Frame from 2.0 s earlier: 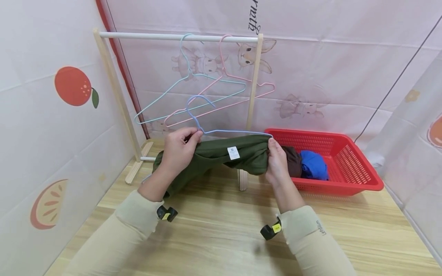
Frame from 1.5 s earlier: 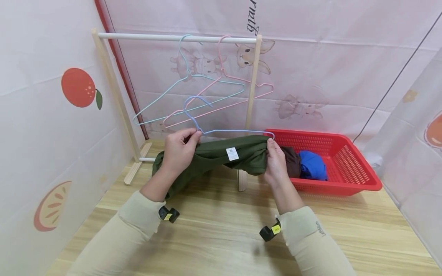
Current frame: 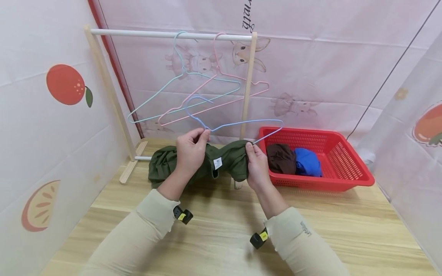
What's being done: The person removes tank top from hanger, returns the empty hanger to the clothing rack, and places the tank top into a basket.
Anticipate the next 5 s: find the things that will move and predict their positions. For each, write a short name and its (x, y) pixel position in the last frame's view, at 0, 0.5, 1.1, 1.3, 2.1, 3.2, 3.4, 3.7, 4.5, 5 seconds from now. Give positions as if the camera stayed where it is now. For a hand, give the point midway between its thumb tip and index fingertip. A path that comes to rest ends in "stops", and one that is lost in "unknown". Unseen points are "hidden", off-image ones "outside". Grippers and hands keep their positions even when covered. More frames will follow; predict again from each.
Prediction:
olive green tank top: (209, 163) (206, 166) (208, 167) (207, 169) (205, 168) (203, 170) stops
blue wire hanger: (215, 140) (217, 142) (226, 139) (225, 138) (227, 137) (231, 141) (232, 142) (233, 142) (230, 142) (228, 138)
left hand: (207, 132) (211, 133) (218, 129) (216, 128) (218, 127) (218, 136) (220, 137) (221, 135) (220, 134) (217, 129)
right hand: (242, 143) (234, 150) (236, 149) (228, 153) (218, 160) (220, 166) stops

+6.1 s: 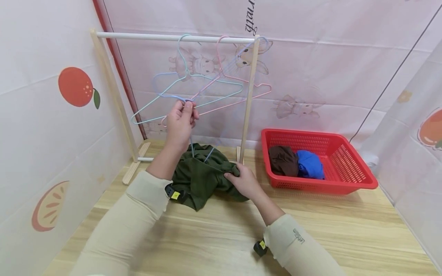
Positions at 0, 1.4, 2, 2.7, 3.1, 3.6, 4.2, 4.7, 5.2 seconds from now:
blue wire hanger: (209, 115) (123, 88) (101, 90) (134, 84) (145, 82) (156, 92) (160, 92) stops
left hand: (190, 104) (102, 63) (78, 69) (125, 62) (140, 62) (153, 74) (154, 67) (181, 74) (215, 133)
right hand: (222, 170) (222, 173) (222, 172) (224, 172) (223, 172) (224, 173) (226, 170) (228, 167) (231, 164)

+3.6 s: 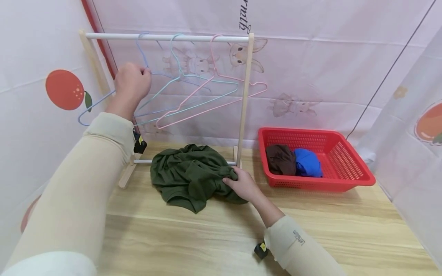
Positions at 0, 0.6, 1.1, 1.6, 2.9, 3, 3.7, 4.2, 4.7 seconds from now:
olive green tank top: (193, 176) (194, 176) (194, 175) (199, 177) (205, 170) (206, 170) (212, 164) (215, 161) (220, 161)
left hand: (146, 75) (147, 68) (174, 75) (210, 134) (212, 170) (211, 169) (209, 152) (209, 148) (220, 151)
right hand: (221, 173) (223, 170) (225, 168) (228, 165) (227, 165) (227, 165) (228, 163) (227, 160) (221, 160)

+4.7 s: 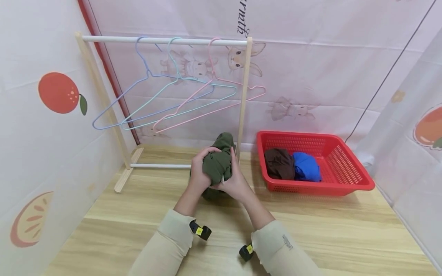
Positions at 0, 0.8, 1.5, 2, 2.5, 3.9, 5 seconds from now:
olive green tank top: (218, 165) (219, 168) (218, 162) (221, 163) (222, 170) (231, 162) (265, 154)
right hand: (219, 164) (218, 162) (221, 149) (225, 149) (222, 159) (236, 153) (264, 141)

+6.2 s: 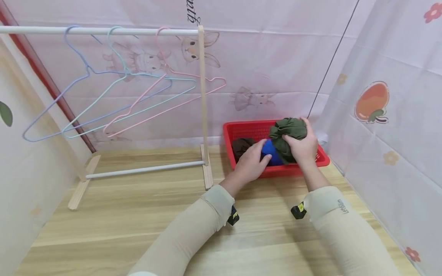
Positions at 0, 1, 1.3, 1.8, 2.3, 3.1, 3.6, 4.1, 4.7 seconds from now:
olive green tank top: hidden (291, 144) (289, 146) (287, 150) (287, 150) stops

